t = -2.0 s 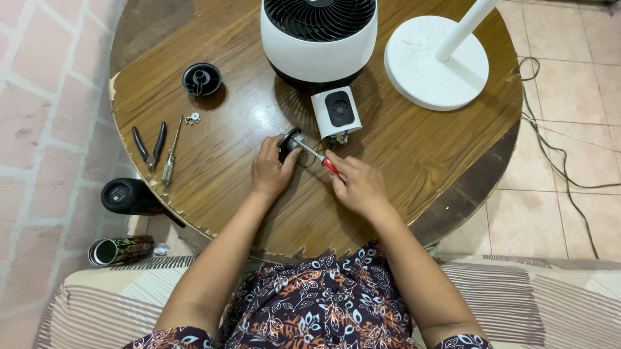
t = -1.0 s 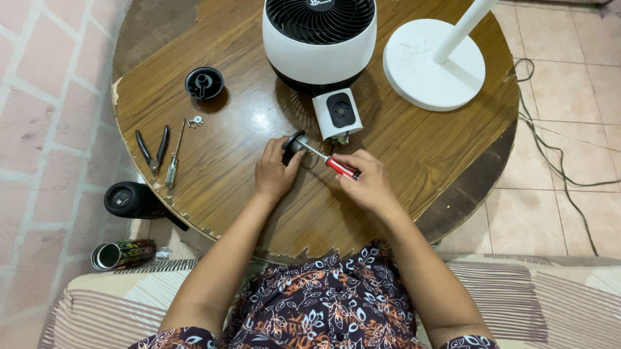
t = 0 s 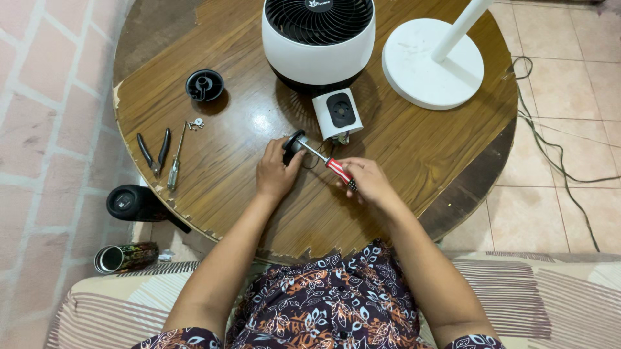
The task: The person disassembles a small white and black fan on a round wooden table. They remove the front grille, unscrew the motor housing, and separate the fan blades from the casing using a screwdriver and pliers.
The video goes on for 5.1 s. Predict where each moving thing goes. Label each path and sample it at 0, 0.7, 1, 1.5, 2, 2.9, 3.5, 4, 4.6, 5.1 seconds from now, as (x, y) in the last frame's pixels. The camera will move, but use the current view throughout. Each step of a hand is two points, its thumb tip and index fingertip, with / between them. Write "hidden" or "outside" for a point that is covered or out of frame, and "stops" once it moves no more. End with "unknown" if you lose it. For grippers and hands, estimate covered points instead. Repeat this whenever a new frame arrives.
right hand: (347, 167)/(335, 164) (350, 165)/(339, 161) (347, 174)/(339, 160) (349, 168)/(337, 169) (341, 169)/(343, 156) (343, 170)/(338, 167) (344, 169)/(340, 171) (344, 177)/(343, 161) stops

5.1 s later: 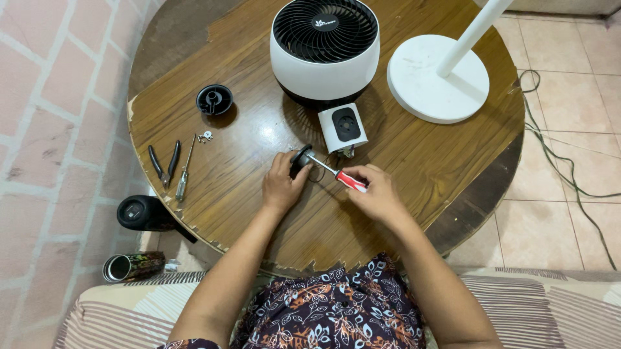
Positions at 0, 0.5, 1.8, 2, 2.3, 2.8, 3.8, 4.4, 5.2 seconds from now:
red and white handled screwdriver: (341, 175) (340, 176) (339, 176) (340, 176) (340, 176) (342, 179) (349, 184) (341, 186) (409, 160)
black plastic motor mounting plate: (299, 159) (299, 158) (299, 157) (299, 159) (299, 158) (300, 159) (298, 149) (300, 143) (300, 143)
small round silver motor: (307, 157) (306, 156) (306, 156) (307, 157) (307, 156) (308, 156) (306, 149) stops
left hand: (309, 166)/(296, 153) (309, 165)/(296, 152) (309, 165)/(296, 151) (309, 165)/(296, 152) (309, 165)/(296, 150) (309, 167)/(299, 151) (296, 158)/(285, 152) (305, 169)/(306, 161) (309, 170)/(308, 165)
right hand: (350, 190)/(347, 171) (348, 185)/(343, 173) (346, 187)/(345, 173) (348, 191)/(348, 174) (348, 187)/(347, 175) (350, 196)/(350, 178) (356, 199)/(357, 185) (350, 200)/(349, 185) (409, 171)/(419, 159)

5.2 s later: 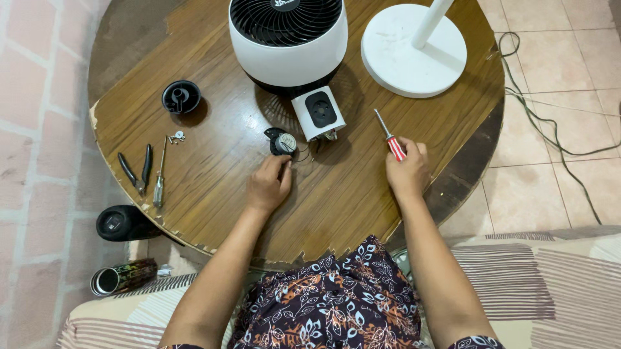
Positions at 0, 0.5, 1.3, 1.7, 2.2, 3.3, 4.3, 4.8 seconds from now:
left hand: (288, 164)/(287, 159) (289, 164)/(286, 153) (270, 159)/(268, 154) (222, 169)/(219, 163) (187, 171)/(186, 168) (180, 162)/(181, 160) (205, 172)/(204, 170) (243, 162)/(240, 160)
right hand: (392, 153)/(400, 140) (386, 146)/(401, 131) (303, 167)/(308, 165) (291, 184)/(299, 181) (229, 179)/(230, 176) (170, 137)/(166, 131) (267, 182)/(264, 176) (320, 171)/(320, 164)

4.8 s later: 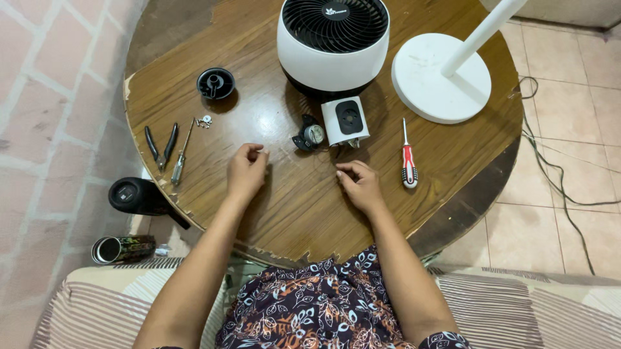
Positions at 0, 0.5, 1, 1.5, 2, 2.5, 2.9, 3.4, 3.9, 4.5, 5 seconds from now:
black plastic motor mounting plate: (306, 135) (304, 135) (316, 158) (323, 168) (309, 157) (297, 152) (289, 149) (286, 150) (265, 153) (244, 128) (218, 91)
small round silver motor: (314, 135) (312, 137) (324, 161) (331, 173) (354, 161) (337, 172) (331, 175) (329, 157) stops
left hand: (266, 152)/(262, 149) (302, 144)/(301, 145) (313, 171)/(306, 172) (315, 183)/(309, 181) (305, 172)/(300, 174) (291, 165)/(289, 167) (283, 163)/(281, 164) (282, 164)/(280, 162) (248, 165)/(247, 159) (223, 154)/(210, 132) (223, 154)/(214, 134)
right hand: (339, 173)/(339, 166) (339, 175)/(339, 167) (329, 182)/(343, 158) (325, 184)/(340, 166) (347, 172)/(362, 152) (335, 182)/(345, 163) (327, 188)/(339, 164) (323, 176)/(328, 167) (280, 148)/(276, 143) (259, 130)/(257, 120) (232, 95)/(233, 88)

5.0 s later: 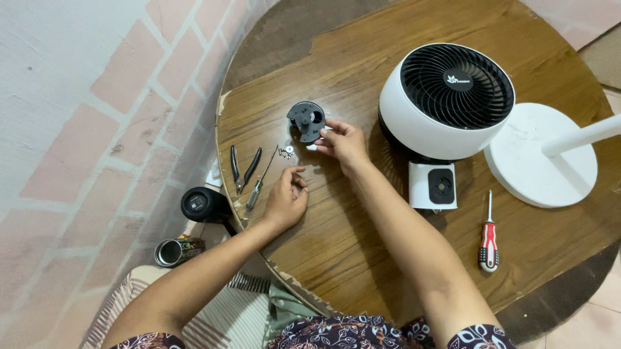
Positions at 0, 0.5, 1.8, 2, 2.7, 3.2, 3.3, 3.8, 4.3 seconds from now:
white and black fan head: (445, 104) (445, 104) (445, 104) (445, 104) (445, 104) (445, 104) (450, 96) (453, 109) (463, 129)
left hand: (305, 189)/(301, 169) (304, 190)/(302, 171) (323, 201)/(324, 184) (341, 216)/(343, 196) (435, 224)/(426, 180) (410, 220)/(428, 179) (407, 218)/(425, 178) (390, 215)/(396, 180) (415, 211)/(381, 173)
right hand: (323, 131)/(324, 123) (314, 124)/(316, 119) (362, 187)/(363, 185) (397, 204)/(397, 203) (454, 200)/(467, 187) (444, 210)/(461, 187) (442, 212)/(458, 188) (416, 226)/(426, 209) (399, 239)/(408, 223)

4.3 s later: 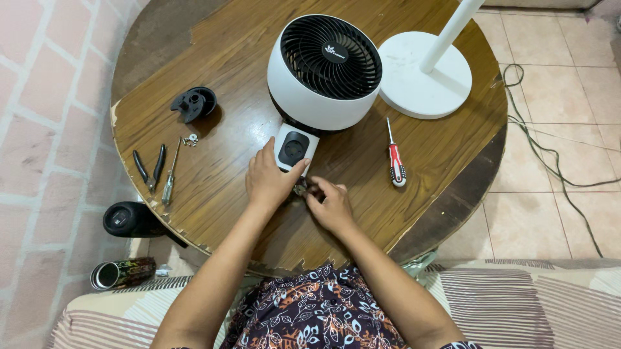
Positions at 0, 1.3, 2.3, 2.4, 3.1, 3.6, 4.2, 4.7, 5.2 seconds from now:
red and white handled screwdriver: (395, 155) (395, 155) (395, 155) (395, 155) (389, 157) (381, 162) (354, 173) (358, 176) (358, 178)
white and black fan head: (324, 76) (330, 108) (333, 98) (333, 100) (327, 99) (312, 97) (304, 97) (306, 97) (308, 101)
left hand: (308, 163)/(269, 138) (293, 192)/(258, 156) (335, 152)/(276, 101) (337, 154)/(277, 104) (336, 155)/(277, 107) (325, 151)/(260, 111) (314, 148)/(253, 116) (316, 149)/(255, 115) (315, 157)/(259, 115)
right hand: (307, 194)/(311, 177) (321, 173)/(315, 154) (339, 164)/(337, 158) (344, 168)/(345, 162) (384, 170)/(394, 161) (384, 179)/(385, 168) (370, 191)/(362, 176) (375, 194)/(365, 178) (380, 188)/(364, 180)

